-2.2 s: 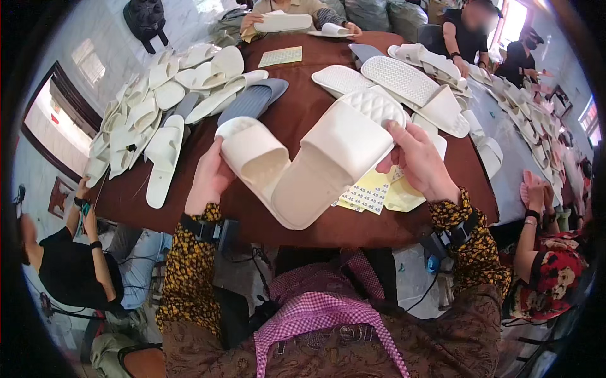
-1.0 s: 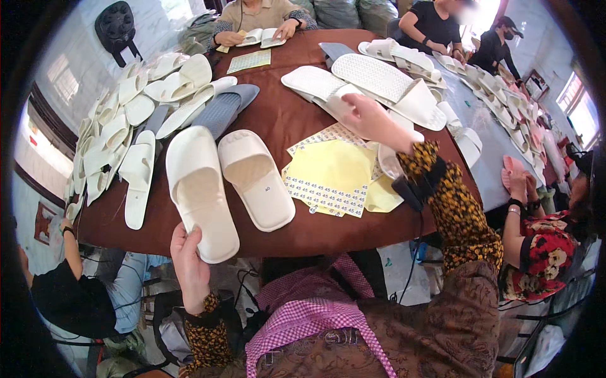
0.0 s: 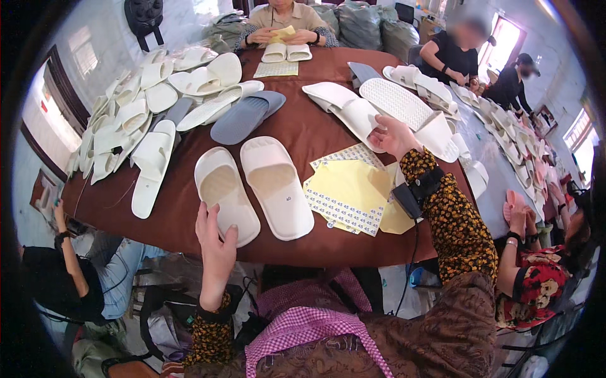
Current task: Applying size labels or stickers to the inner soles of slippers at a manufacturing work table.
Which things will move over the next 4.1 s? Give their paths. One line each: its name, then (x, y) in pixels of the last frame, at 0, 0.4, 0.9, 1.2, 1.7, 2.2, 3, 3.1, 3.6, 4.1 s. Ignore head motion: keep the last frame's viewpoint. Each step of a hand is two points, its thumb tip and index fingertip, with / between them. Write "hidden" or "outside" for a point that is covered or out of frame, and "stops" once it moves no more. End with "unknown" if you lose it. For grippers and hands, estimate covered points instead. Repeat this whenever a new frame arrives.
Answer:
white slide slipper: (226, 196) (236, 218) stops
cream slide slipper with 45 sticker: (329, 96) (318, 101) (260, 133) (247, 170) (251, 163) (230, 144) (234, 187) (234, 183) (247, 181) (289, 115)
white slide slipper: (364, 121) (365, 125) (362, 153) (343, 174) (358, 176) (319, 178) (366, 178) (366, 176) (346, 177) (366, 129)
left hand: (231, 230)/(214, 206) (229, 227)/(215, 201) (240, 196)/(207, 157) (238, 196)/(211, 165) (216, 186)/(208, 172) (170, 173)/(178, 175) (184, 196)/(174, 172) (181, 196)/(172, 174) (224, 200)/(215, 178) (227, 176)/(203, 147)
right hand: (377, 114)/(376, 117) (381, 114)/(379, 120) (384, 144)/(365, 139) (370, 164)/(353, 160) (372, 164)/(357, 160) (389, 166)/(378, 148) (387, 164)/(375, 151) (387, 163)/(375, 151) (371, 161)/(356, 154) (389, 123)/(377, 118)

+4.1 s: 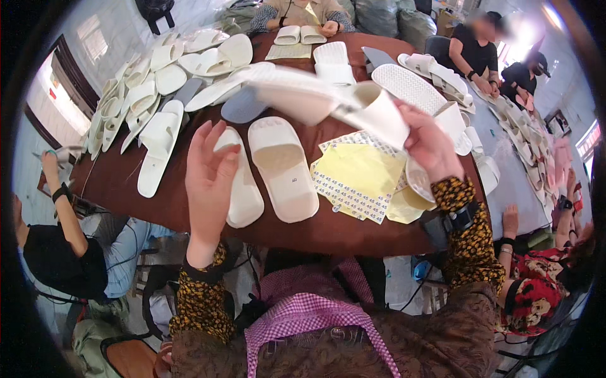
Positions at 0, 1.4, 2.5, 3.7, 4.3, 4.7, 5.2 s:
white slide slipper: (241, 184) (241, 169) (242, 178) stops
cream slide slipper with 45 sticker: (298, 96) (356, 100) stops
white slide slipper: (377, 113) (406, 121) stops
left hand: (231, 156)/(208, 126) (279, 214)/(279, 195) (370, 235)/(375, 210) stops
right hand: (400, 109)/(389, 103) (374, 166)/(366, 164) (386, 202)/(381, 193) (391, 205)/(386, 197) (392, 201)/(389, 193) (387, 201)/(388, 192) (387, 196)/(385, 189)

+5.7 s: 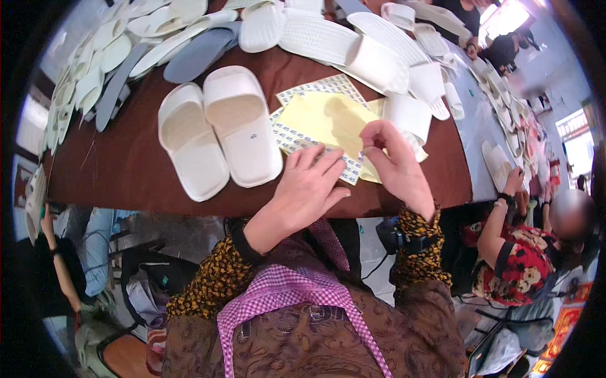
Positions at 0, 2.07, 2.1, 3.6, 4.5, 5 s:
white slide slipper: (192, 142) (189, 139) (192, 141) (169, 126) (182, 131) (190, 91)
cream slide slipper with size sticker: (241, 126) (241, 126) (241, 126) (224, 144) (246, 118) (270, 83)
left hand: (341, 190)/(343, 163) (205, 190)/(190, 172) (199, 188)/(185, 170) (133, 143)/(128, 128) (148, 138)/(157, 132) (148, 99)/(157, 91)
right hand: (369, 148)/(367, 136) (209, 142)/(205, 134) (213, 131)/(209, 124) (236, 111)/(247, 107) (276, 113)/(267, 113) (297, 87)/(290, 89)

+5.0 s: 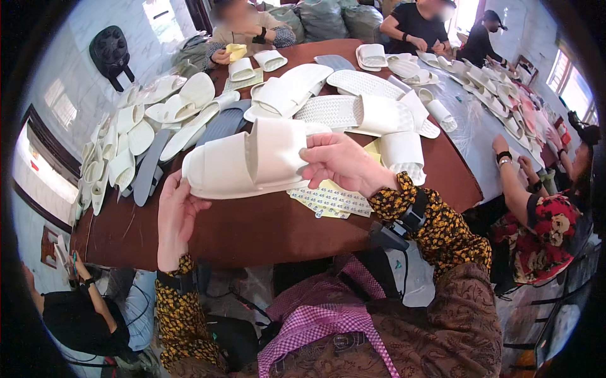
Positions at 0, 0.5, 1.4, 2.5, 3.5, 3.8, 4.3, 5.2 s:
white slide slipper: (220, 168) (281, 132) (324, 128) (364, 100) stops
cream slide slipper with size sticker: (280, 153) (337, 123) (374, 108) (396, 100) stops
white slide slipper with quilted insole: (403, 156) (403, 156) (403, 156) (423, 149) (383, 168) (373, 147) (365, 135) (370, 146)
yellow sheet of size stickers: (331, 197) (331, 197) (331, 197) (347, 181) (336, 191) (339, 186) (337, 189) (333, 186)
left hand: (187, 177)/(192, 170) (252, 120)/(248, 121) (308, 108)/(305, 106) (332, 179)/(334, 154) (345, 192)/(351, 173) (348, 194)/(354, 174) (352, 182)/(354, 165) (166, 144)/(172, 154)
right hand: (301, 152)/(296, 154) (353, 130)/(346, 128) (393, 112)/(384, 110) (419, 131)/(418, 122) (381, 158)/(378, 157) (372, 138)/(372, 139) (369, 133)/(371, 132) (409, 176)/(405, 173)

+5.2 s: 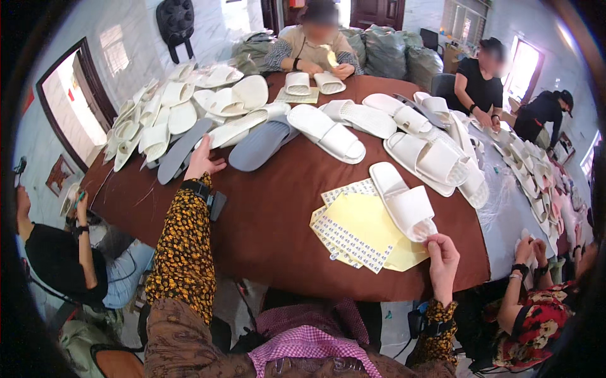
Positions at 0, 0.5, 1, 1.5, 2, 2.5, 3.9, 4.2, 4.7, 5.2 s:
cream slide slipper: (235, 129) (274, 130) (299, 123) (305, 196) (293, 224) (279, 215) stops
off-white slide slipper: (273, 112) (292, 104) (294, 109) (297, 118) stops
nested pair of cream slippers: hidden hidden hidden hidden (315, 164) (315, 164) (303, 171) (302, 175) (304, 174) (319, 171)
left hand: (206, 134)/(208, 144) (274, 141)/(275, 140) (289, 158)/(287, 145) (269, 229)/(270, 224) (234, 242)/(240, 226) (203, 207)/(204, 191) (260, 242)/(262, 208) stops
right hand: (431, 242)/(428, 238) (432, 245)/(428, 242) (431, 246)/(427, 243) (429, 248)/(426, 244) (429, 248)/(426, 244) (427, 248)/(424, 244) (332, 167)/(333, 164) (329, 185)/(325, 176) (330, 178)/(323, 169) (350, 176)/(339, 161)

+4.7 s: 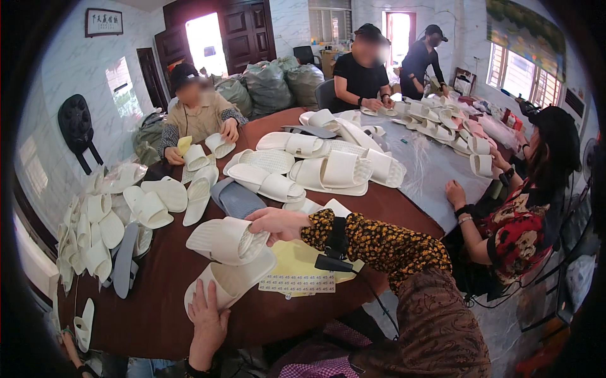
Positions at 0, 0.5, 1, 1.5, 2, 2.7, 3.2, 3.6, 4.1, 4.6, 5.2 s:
nested pair of cream slippers: (228, 241) (237, 234) (258, 194) (324, 153) (306, 171) stops
nested pair of white slippers: hidden hidden hidden hidden hidden (187, 199) (187, 199) (184, 191) (212, 200) (214, 204) (194, 209)
left hand: (226, 314)/(210, 284) (225, 315)/(209, 284) (224, 314)/(209, 284) (224, 314)/(209, 283) (187, 272)/(182, 249) (209, 246)/(205, 235) (197, 238)/(196, 225) (191, 230)/(190, 217) (192, 207)/(193, 193) (228, 244)/(223, 226) (217, 240)/(204, 224)
right hand: (252, 234)/(244, 228) (264, 225)/(251, 217) (302, 197)/(287, 180) (348, 160)/(344, 150) (359, 161)/(354, 151) (352, 203)/(342, 196) (349, 207)/(341, 202) (344, 208)/(337, 205) (343, 204)/(337, 204) stops

